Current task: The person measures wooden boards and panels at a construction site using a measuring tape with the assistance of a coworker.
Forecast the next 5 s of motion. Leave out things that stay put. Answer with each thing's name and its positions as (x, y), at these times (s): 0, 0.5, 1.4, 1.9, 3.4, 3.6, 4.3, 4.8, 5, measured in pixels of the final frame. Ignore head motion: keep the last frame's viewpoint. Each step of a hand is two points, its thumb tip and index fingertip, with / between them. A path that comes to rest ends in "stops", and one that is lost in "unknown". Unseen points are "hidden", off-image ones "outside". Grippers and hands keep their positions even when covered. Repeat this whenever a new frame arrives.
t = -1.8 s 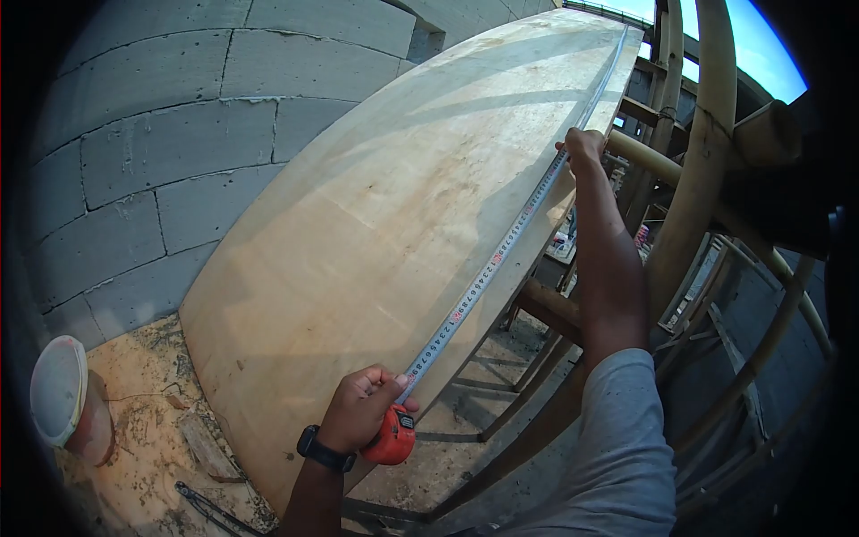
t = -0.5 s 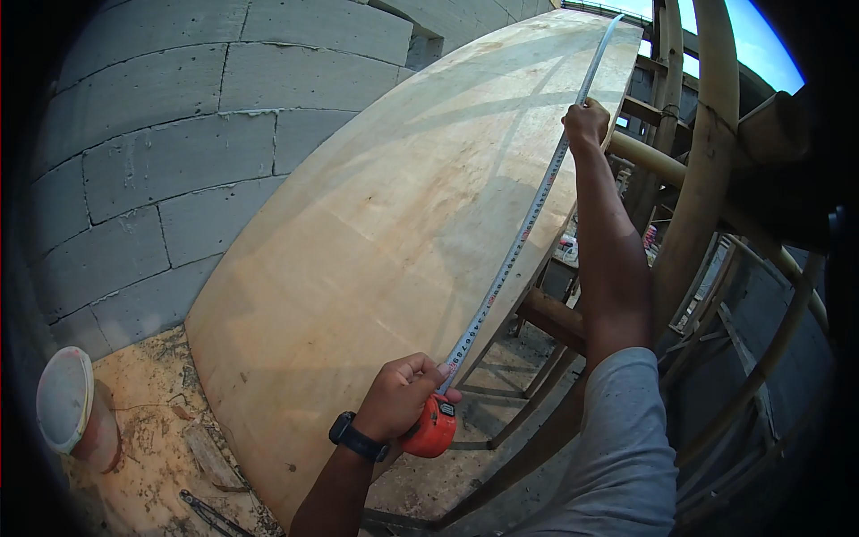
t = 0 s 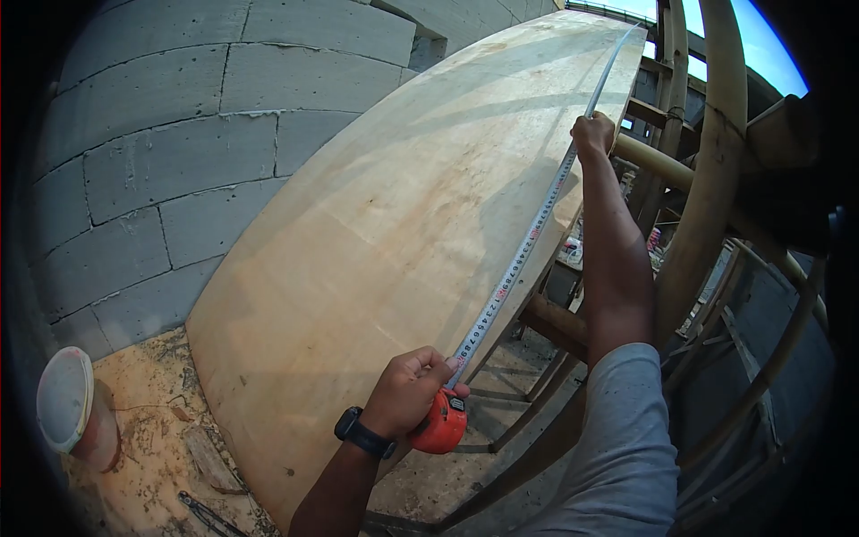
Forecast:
orange tape measure: (442, 423) (446, 414) (312, 520) (337, 497) (356, 481) (349, 483) outside outside outside
left hand: (456, 360)/(459, 374) (460, 349)/(462, 362) (323, 481)/(328, 484) (345, 450)/(351, 457) (363, 432)/(367, 443) (354, 434)/(358, 446) outside outside outside
right hand: (584, 122)/(581, 123) (580, 130)/(582, 129) (572, 145)/(577, 147) (570, 141)/(577, 145) (570, 140)/(579, 138) (565, 140)/(576, 138) (547, 143)/(548, 133) (377, 295)/(384, 254) outside/(266, 519)

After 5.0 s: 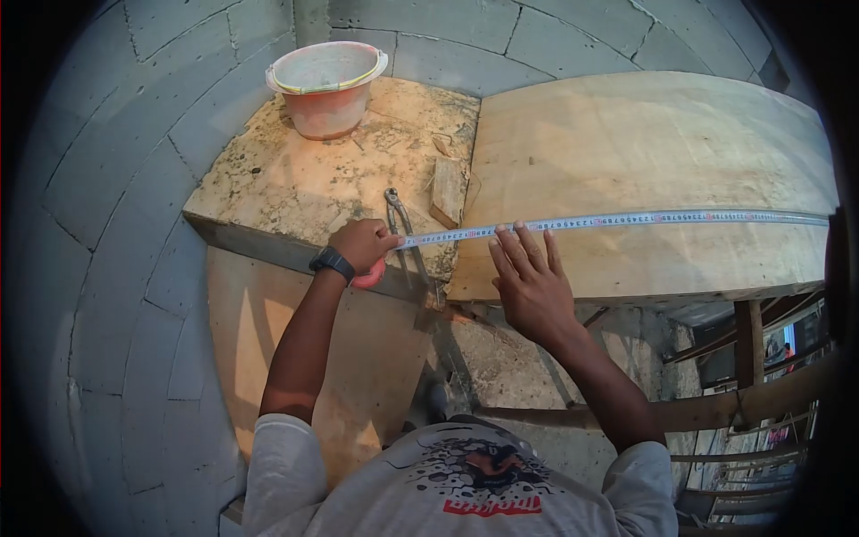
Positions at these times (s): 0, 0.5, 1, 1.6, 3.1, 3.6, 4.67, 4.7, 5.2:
orange tape measure: (370, 273) (364, 278) (184, 335) (91, 452) (125, 217) (135, 211) (127, 222) stops
left hand: (398, 242)/(379, 250) (397, 249)/(371, 251) (200, 300)/(187, 302) (98, 459)/(96, 452) (151, 185)/(150, 187) (160, 185)/(158, 184) (148, 191)/(147, 194) stops
right hand: (500, 281)/(498, 244) (451, 287)/(457, 255) (444, 303)/(461, 258) (443, 307)/(462, 259) (456, 274)/(458, 262) (453, 269)/(449, 259) (454, 266)/(448, 257) (453, 266)/(448, 257) (450, 263)/(442, 253)

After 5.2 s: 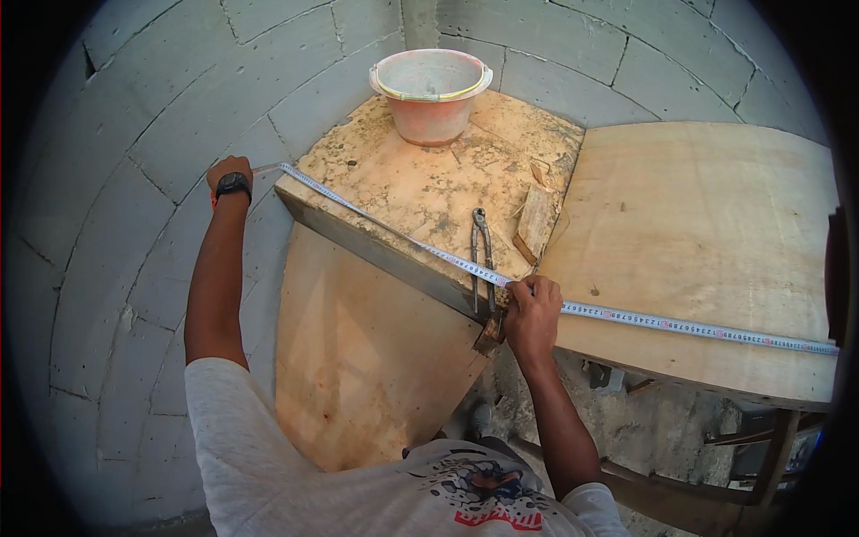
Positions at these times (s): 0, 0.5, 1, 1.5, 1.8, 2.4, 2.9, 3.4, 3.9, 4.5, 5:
orange tape measure: (215, 196) (283, 172) (284, 168) (277, 170) (279, 170) (283, 168) (281, 169) (280, 168) (279, 167) (218, 192) (222, 192)

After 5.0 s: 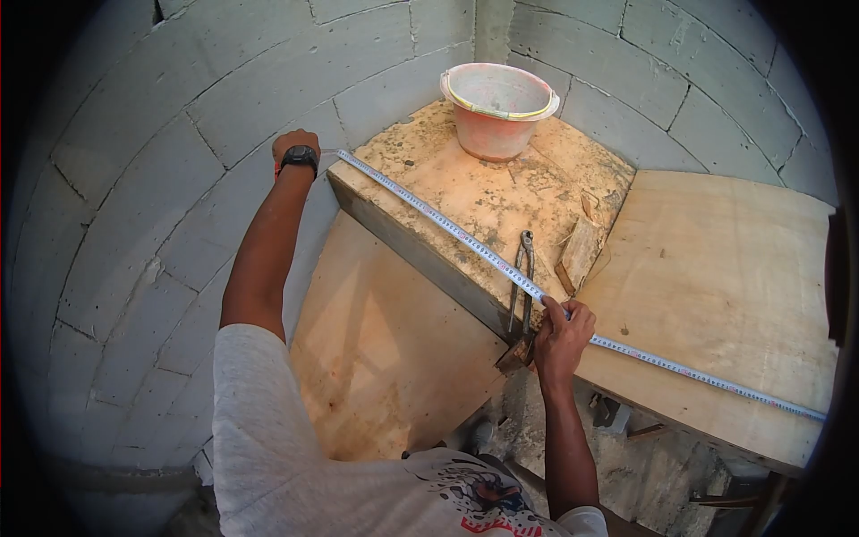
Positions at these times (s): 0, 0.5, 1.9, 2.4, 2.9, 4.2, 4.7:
orange tape measure: (277, 166) (278, 169) (279, 177) (278, 177) (280, 177) (342, 158) (346, 159)
left hand: (305, 146)/(301, 145) (306, 148)/(302, 148) (307, 152)/(304, 152) (306, 152)/(303, 152) (308, 153)/(304, 153) (305, 157)/(302, 160) (304, 162)/(302, 165)

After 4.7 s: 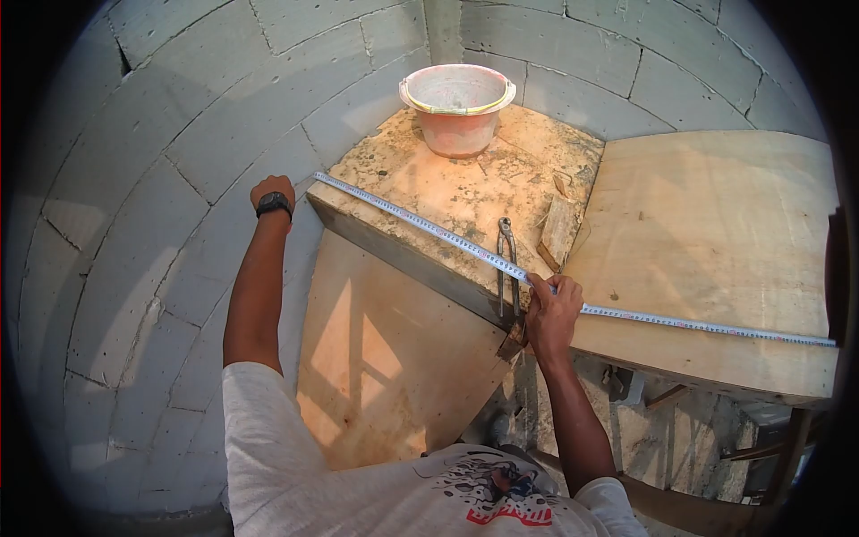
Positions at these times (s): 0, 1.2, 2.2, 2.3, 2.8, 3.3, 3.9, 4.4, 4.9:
orange tape measure: (319, 177) (298, 328) (459, 377) (469, 382) (462, 442) (475, 457) (502, 466) (511, 474) (502, 472)
left hand: (282, 187)/(280, 190) (293, 292)/(289, 296) (482, 347)/(480, 340) (485, 350)/(481, 347) (463, 397)/(458, 406) (487, 424)/(480, 433) (537, 453)/(526, 458) (550, 460)/(540, 467) (535, 457)/(522, 463)
right hand: (539, 291)/(535, 277) (528, 307)/(521, 290) (747, 413)/(768, 410) (763, 415)/(774, 405) (790, 419)/(790, 391) (793, 416)/(790, 410) (777, 438)/(782, 413) (784, 437)/(793, 411) (773, 446)/(778, 417)

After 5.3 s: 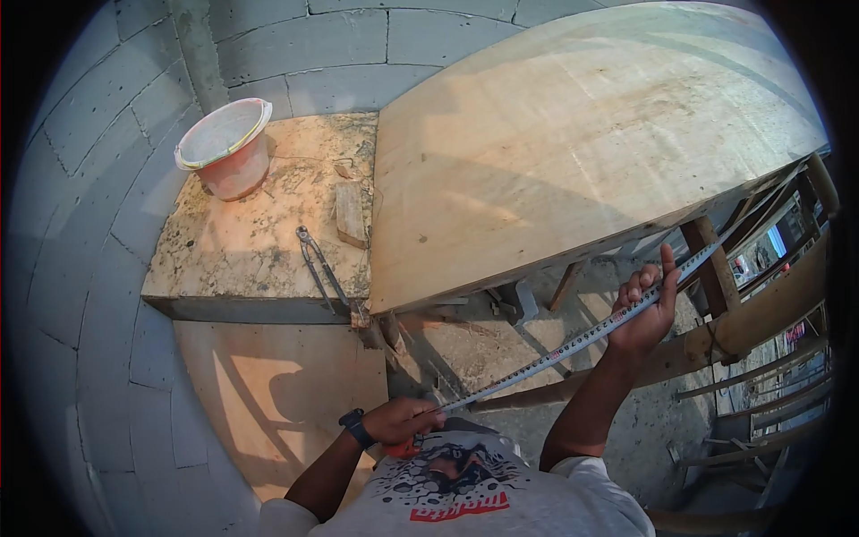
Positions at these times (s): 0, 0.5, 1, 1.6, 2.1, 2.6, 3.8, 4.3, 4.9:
orange tape measure: (401, 444) (402, 448) (393, 454) (391, 458) (410, 457) (424, 446) (389, 501) outside (343, 536)
left hand: (440, 417)/(438, 427) (446, 417)/(448, 429) (443, 428)/(442, 441) (443, 432)/(445, 440) (442, 421)/(444, 432) (441, 400)/(443, 411) (386, 467)/(397, 463) (370, 516)/(383, 520) (331, 505)/(343, 507)
right hand: (680, 274)/(666, 245) (656, 289)/(632, 255) (698, 287)/(683, 254) (691, 283)/(678, 256) (733, 294)/(709, 247) (602, 223)/(595, 217) (361, 195)/(344, 213) (329, 256)/(322, 271) (313, 324)/(323, 335)

